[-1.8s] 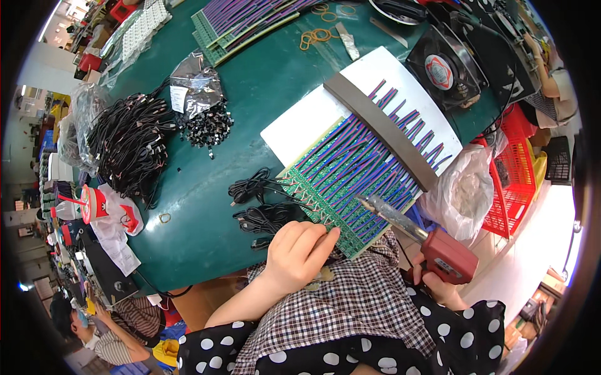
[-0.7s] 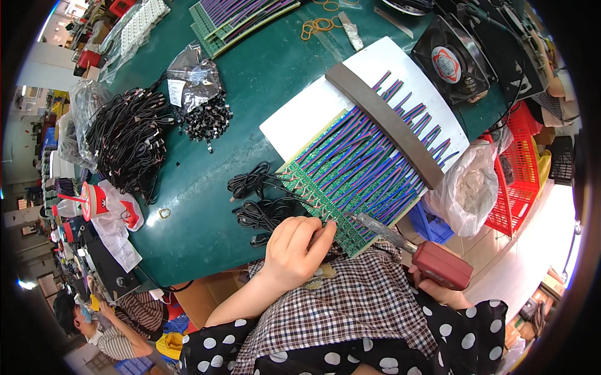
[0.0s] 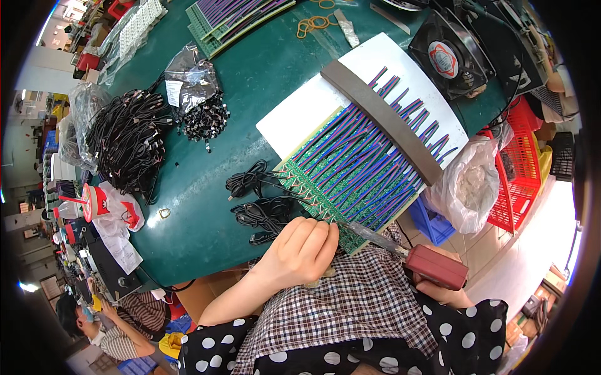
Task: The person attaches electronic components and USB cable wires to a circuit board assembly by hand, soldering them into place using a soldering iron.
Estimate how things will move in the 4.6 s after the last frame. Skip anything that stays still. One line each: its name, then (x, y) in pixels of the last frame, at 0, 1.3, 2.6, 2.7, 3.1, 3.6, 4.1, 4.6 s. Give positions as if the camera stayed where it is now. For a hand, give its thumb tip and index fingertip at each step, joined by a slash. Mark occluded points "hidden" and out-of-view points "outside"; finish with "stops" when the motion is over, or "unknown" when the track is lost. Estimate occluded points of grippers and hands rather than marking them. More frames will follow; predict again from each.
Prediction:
red soldering gun: (422, 261) (450, 230) (398, 205) (393, 204) (396, 200) (408, 210) (434, 258) (424, 264)
black USB cable: hidden (157, 168) (350, 246) (352, 246) (352, 245) (305, 265) (278, 231) (277, 231)
left hand: (323, 241)/(332, 227) (154, 159)/(153, 158) (357, 256)/(357, 251) (360, 256)/(359, 253) (361, 252)/(358, 251) (327, 251)/(326, 249) (331, 230)/(328, 229) (330, 228)/(327, 229)
right hand: (412, 293)/(416, 250) (441, 266)/(435, 239) (375, 253)/(380, 223) (372, 251)/(377, 222) (370, 250)/(386, 198) (376, 254)/(393, 200) (422, 288)/(422, 254) (412, 294)/(419, 252)

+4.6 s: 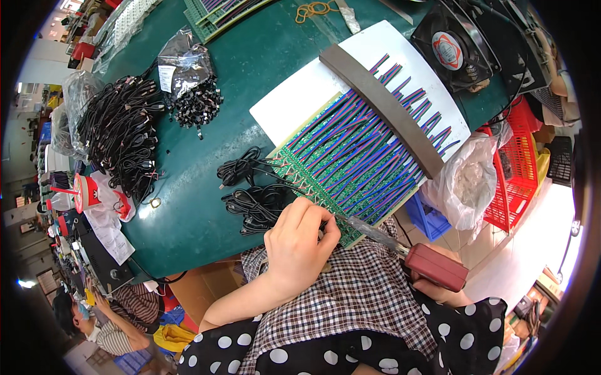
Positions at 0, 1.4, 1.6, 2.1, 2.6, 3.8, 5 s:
red soldering gun: (422, 260) (425, 262) (422, 265) (456, 237) (450, 227) (394, 200) (402, 205)
black USB cable: hidden hidden hidden hidden (143, 172) (254, 225) (256, 224)
left hand: (326, 220)/(323, 220) (329, 228)/(327, 222) (330, 227)/(327, 222) (338, 223)/(334, 223) (157, 180)/(149, 172) (357, 249)/(357, 241) (359, 239)/(356, 237)
right hand: (408, 290)/(416, 248) (411, 292)/(416, 253) (410, 293)/(418, 252) (443, 271)/(434, 245) (440, 263)/(436, 234) (367, 250)/(385, 196) (364, 249)/(407, 190)

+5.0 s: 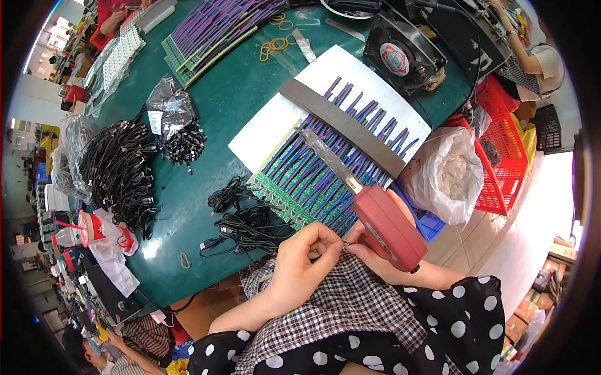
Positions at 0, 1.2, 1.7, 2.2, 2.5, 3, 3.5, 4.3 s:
red soldering gun: (373, 207) (417, 257) (416, 255) (420, 254) (417, 255) (413, 256) (422, 250) (412, 254)
left hand: (338, 245)/(335, 243) (314, 239)/(311, 239) (313, 239)/(310, 239) (313, 240)/(310, 238) (316, 242)/(316, 238) (317, 242)/(315, 238) (317, 243)/(315, 238) (304, 253)/(314, 233)
right hand: (345, 253)/(374, 193) (409, 288)/(410, 247) (407, 288)/(408, 248) (411, 283)/(408, 257) (413, 285)/(410, 245) (409, 287)/(407, 249) (418, 279)/(411, 257) (406, 286)/(405, 244)

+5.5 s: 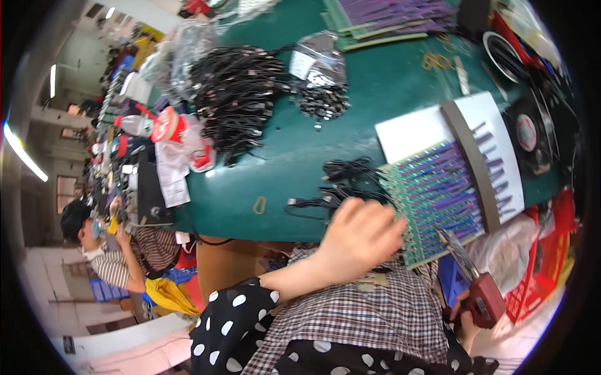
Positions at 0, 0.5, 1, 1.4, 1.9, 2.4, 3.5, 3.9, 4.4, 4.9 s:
red soldering gun: (480, 288) (478, 281) (478, 290) (465, 305) (456, 308) (455, 307) (463, 308) (458, 311) (452, 311) (478, 307)
black USB cable: hidden (234, 141) (323, 208) (363, 236) (360, 237) (360, 237) (360, 235) (358, 234) (358, 235) (362, 245)
left hand: (378, 230)/(387, 216) (245, 165)/(244, 152) (323, 206)/(330, 195) (382, 266)/(404, 252) (391, 261)/(403, 250) (391, 262)/(401, 252) (393, 260)/(401, 253) (395, 255)/(400, 252) (394, 256)/(401, 251) (400, 259)/(402, 256)
right hand: (460, 314)/(463, 293) (464, 310)/(465, 286) (455, 316)/(459, 294) (448, 328)/(453, 300) (437, 331)/(456, 295) (433, 332)/(456, 296) (447, 331)/(454, 302) (440, 335)/(452, 302) (436, 333)/(447, 315) (448, 328)/(454, 311)

